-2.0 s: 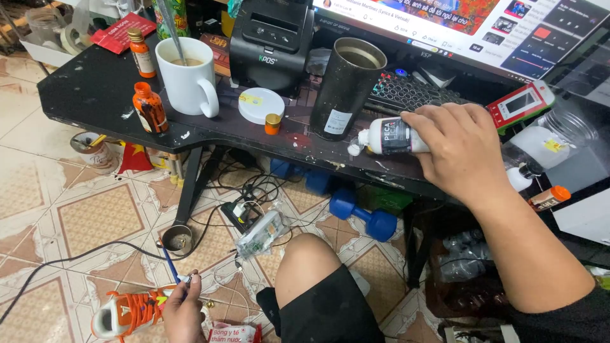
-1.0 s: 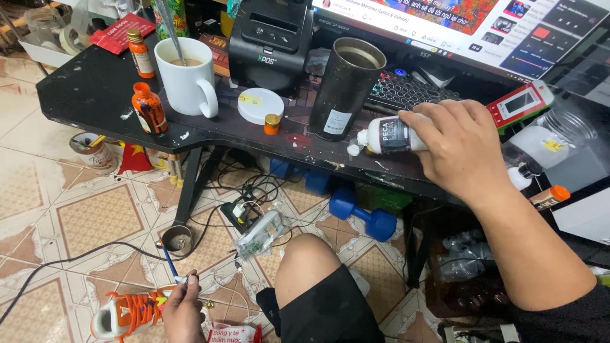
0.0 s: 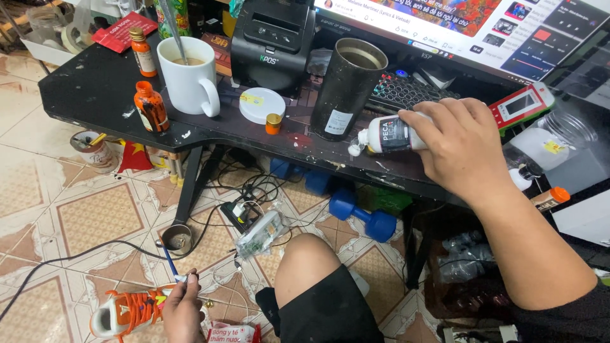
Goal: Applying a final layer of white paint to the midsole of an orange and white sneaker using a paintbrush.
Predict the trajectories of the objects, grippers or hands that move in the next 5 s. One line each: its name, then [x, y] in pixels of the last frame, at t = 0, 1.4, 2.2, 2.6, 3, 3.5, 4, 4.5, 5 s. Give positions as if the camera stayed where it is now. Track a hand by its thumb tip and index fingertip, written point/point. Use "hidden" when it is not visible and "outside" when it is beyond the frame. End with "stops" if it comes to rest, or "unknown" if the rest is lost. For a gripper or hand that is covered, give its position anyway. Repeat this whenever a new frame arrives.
white paint bottle with black label: [397, 133] [399, 132] [400, 133] [401, 141] [402, 143] [406, 142] [408, 147] stops
right hand: [422, 135]/[407, 109] [428, 136]/[409, 107] [422, 141]/[409, 111] [417, 157]/[411, 119] [408, 166]/[415, 125] [403, 168]/[419, 127] [407, 172]/[419, 131] [409, 174]/[417, 133] [412, 174]/[419, 132]

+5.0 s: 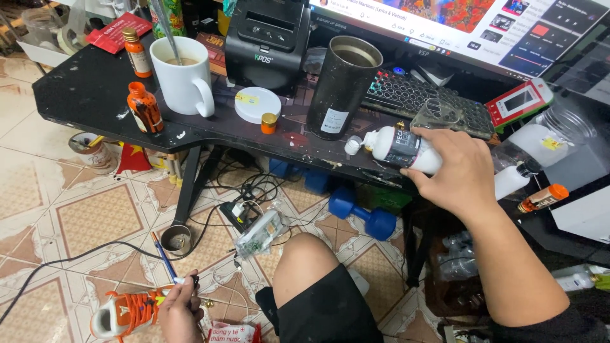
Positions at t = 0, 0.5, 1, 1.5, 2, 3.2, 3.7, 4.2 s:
white paint bottle with black label: [405, 150] [414, 122] [312, 221] [277, 275] [311, 291] hidden hidden hidden
blue-handled paintbrush: [171, 271] [177, 270] [189, 248] [188, 254] [240, 248] [158, 302] [139, 309] [234, 286]
black bottle cap with white nozzle: [191, 279] [191, 278] [215, 259] [231, 285] [270, 293] hidden hidden hidden
left hand: [187, 281]/[196, 274] [197, 277]/[198, 271] [222, 270]/[215, 249] [244, 294]/[230, 272] [279, 306]/[272, 283] [173, 315]/[143, 299] [167, 321]/[125, 304] [245, 324]/[228, 282]
right hand: [410, 173]/[416, 131] [403, 149]/[430, 111] [308, 249]/[314, 201] [272, 298]/[271, 252] [307, 317]/[305, 270] unknown

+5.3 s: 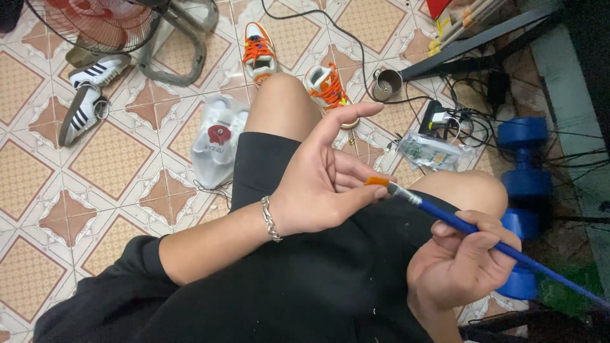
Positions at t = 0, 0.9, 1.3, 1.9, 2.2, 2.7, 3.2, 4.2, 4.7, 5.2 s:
blue-handled paintbrush: [481, 236] [475, 237] [469, 250] [461, 233] [459, 227] [454, 225] [432, 255] [394, 253] [392, 252] [430, 253]
left hand: [373, 193]/[373, 107] [347, 165]/[349, 119] [363, 188]/[374, 126] [368, 211]/[371, 169] [369, 192]/[386, 159] [346, 154]/[355, 121] [366, 184]/[363, 124] [261, 128]/[344, 86] [275, 132]/[350, 96] [275, 131]/[343, 101]
right hand: [494, 233]/[482, 224] [499, 244]/[482, 234] [476, 243]/[467, 233] [487, 237]/[470, 230] [457, 225]/[465, 199] [441, 215]/[438, 211] [398, 220]/[414, 221] [349, 233]/[357, 229] [354, 213]/[366, 213] [366, 225]/[375, 222]

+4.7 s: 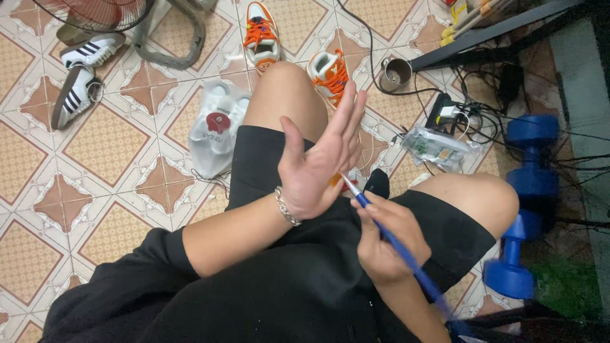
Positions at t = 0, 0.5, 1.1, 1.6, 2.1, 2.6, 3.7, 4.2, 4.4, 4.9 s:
blue-handled paintbrush: [398, 248] [438, 249] [404, 253] [422, 249] [461, 247] [464, 248] [410, 217] [501, 278] [542, 332] outside
left hand: [283, 122]/[361, 85] [281, 121]/[352, 90] [332, 113]/[389, 98] [337, 116]/[386, 95] [383, 210]/[401, 168] [400, 197]/[408, 189] unknown
right hand: [360, 206]/[373, 208] [372, 219]/[381, 217] [355, 202]/[361, 205] [370, 209]/[378, 213] [411, 211]/[412, 215] [424, 209]/[424, 213] [445, 248]/[417, 215] [468, 237]/[478, 229] [498, 259]/[495, 259] outside

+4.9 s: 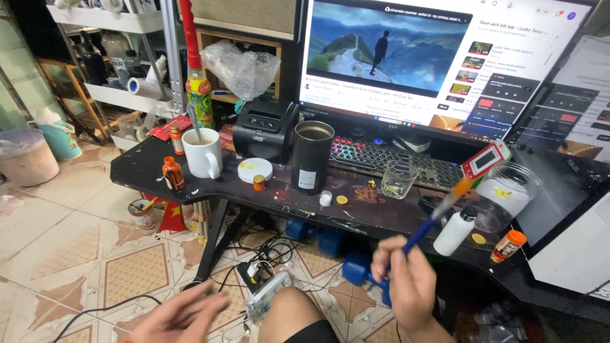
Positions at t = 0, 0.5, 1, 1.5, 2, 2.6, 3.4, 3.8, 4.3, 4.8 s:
blue-handled paintbrush: [420, 233] [412, 163] [390, 155] [366, 154] [361, 155] stops
left hand: [218, 307]/[207, 284] [309, 234]/[298, 221] [327, 221]/[311, 209] [327, 218]/[316, 212] stops
right hand: [395, 254]/[376, 248] [380, 166]/[376, 162] [354, 174]/[355, 161] [339, 177]/[337, 164] [338, 178]/[335, 167] [338, 179]/[334, 176] stops

